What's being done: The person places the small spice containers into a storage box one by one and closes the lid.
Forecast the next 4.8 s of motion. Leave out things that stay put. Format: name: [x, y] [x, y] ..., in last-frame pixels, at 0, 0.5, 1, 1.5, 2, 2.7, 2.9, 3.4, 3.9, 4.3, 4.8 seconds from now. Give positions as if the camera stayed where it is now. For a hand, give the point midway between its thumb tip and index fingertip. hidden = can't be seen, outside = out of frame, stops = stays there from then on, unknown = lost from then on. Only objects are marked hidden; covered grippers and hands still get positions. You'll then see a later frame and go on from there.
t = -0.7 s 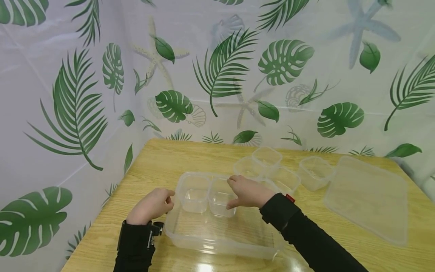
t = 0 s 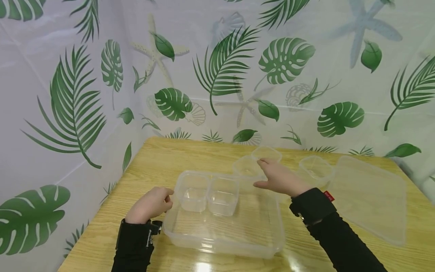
small clear plastic container: [283, 181] [283, 181] [283, 181] [281, 181] [281, 180] [283, 182] [284, 182] [287, 182] [293, 170] [278, 171] [267, 190]
right hand: [260, 170] [282, 171] [284, 175] [283, 176] [283, 176] [286, 178] [287, 178] [292, 176] [299, 165] [286, 167] [275, 184]

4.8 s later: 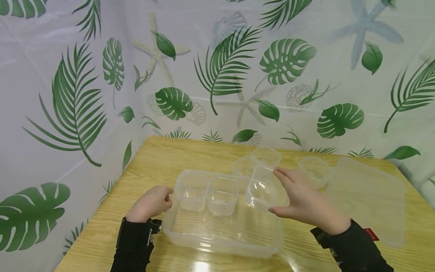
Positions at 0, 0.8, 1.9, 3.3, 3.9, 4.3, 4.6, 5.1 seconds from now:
small clear plastic container: [266, 190] [261, 208] [256, 216] [256, 211] [255, 202] [255, 201] stops
right hand: [274, 184] [267, 202] [262, 209] [263, 201] [262, 194] stops

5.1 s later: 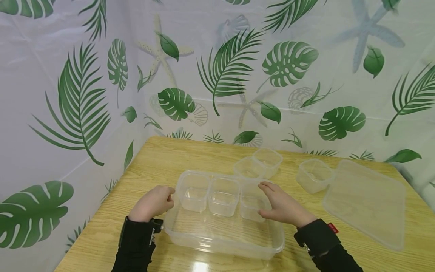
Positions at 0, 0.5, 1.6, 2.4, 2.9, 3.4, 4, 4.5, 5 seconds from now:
right hand: [262, 192] [262, 193] [262, 193] [274, 168] [277, 161] [276, 159] [275, 158] [274, 158] [281, 158]

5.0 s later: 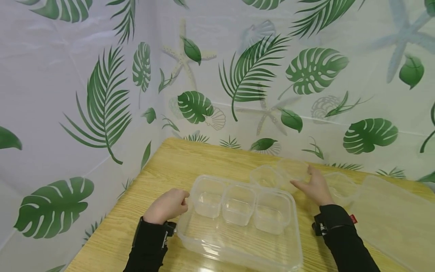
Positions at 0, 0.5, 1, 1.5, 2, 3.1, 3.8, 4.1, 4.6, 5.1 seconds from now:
small clear plastic container: [293, 174] [304, 166] [302, 167] [296, 174] [278, 196] [239, 226] [240, 228] [240, 227] [242, 231] [243, 234]
right hand: [300, 169] [314, 165] [313, 169] [307, 176] [292, 194] [254, 221] [253, 221] [254, 221] [259, 225] [260, 228]

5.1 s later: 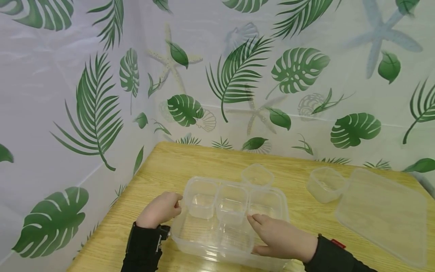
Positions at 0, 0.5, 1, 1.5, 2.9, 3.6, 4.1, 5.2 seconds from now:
small clear plastic container: [236, 233] [235, 233] [226, 231] [217, 230] [199, 227] stops
right hand: [253, 226] [253, 228] [246, 225] [237, 225] [221, 220] [218, 220] [218, 220] [231, 198]

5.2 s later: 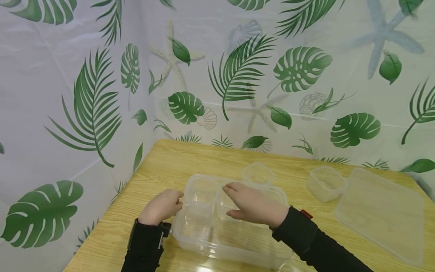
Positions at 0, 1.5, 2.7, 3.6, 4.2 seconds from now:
right hand: [231, 195] [262, 169] [263, 171] [265, 170] [267, 168]

